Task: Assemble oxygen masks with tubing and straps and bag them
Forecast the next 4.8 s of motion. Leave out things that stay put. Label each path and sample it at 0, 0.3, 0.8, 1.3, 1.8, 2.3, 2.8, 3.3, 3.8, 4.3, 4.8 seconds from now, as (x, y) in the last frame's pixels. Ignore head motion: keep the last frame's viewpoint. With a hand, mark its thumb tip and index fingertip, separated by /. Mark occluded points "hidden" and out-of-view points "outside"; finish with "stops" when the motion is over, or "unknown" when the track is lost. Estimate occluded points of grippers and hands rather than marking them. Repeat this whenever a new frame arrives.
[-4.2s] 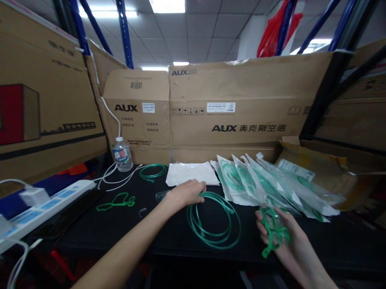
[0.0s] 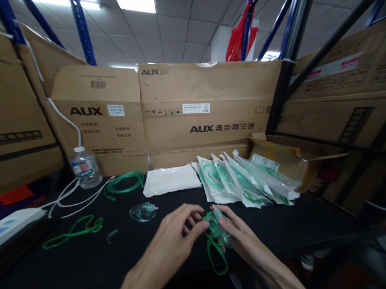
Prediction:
clear oxygen mask: (218, 227) (208, 220) (222, 205) (211, 217) (209, 218) (206, 219) (207, 210) (207, 212) (207, 217) (222, 208) (217, 211)
green elastic strap: (215, 244) (194, 232) (190, 210) (204, 235) (197, 255) (202, 222) (196, 214) (197, 224) (204, 230) (209, 231) (100, 210)
left hand: (207, 221)/(206, 211) (196, 211)/(197, 209) (168, 203)/(168, 201) (211, 226)/(210, 225) (205, 217)/(205, 230) (205, 227)/(204, 240) (201, 214)/(196, 215) (206, 226)/(209, 231) (201, 226)/(203, 238) (209, 241)/(206, 254) (104, 188)/(108, 203)
right hand: (219, 216)/(211, 209) (208, 215)/(203, 209) (230, 202)/(223, 195) (214, 210)/(217, 207) (206, 224)/(208, 216) (208, 215)/(210, 219) (213, 211)/(221, 216) (206, 226)/(213, 209) (204, 229)/(210, 216) (212, 211)/(223, 210) (211, 215)/(220, 210)

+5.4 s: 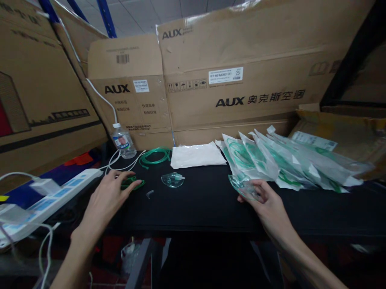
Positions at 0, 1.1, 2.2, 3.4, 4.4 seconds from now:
clear oxygen mask: (245, 187) (221, 202) (226, 208) (228, 201) (226, 201)
green elastic strap: (131, 183) (126, 190) stops
left hand: (138, 181)/(134, 175) (221, 189)/(223, 200) (215, 197)/(218, 196) (215, 196)/(216, 200) (216, 196)/(219, 207)
right hand: (238, 189)/(246, 186) (224, 215)/(216, 194) (223, 219)/(218, 196) (226, 208)/(223, 197) (225, 210)/(220, 191)

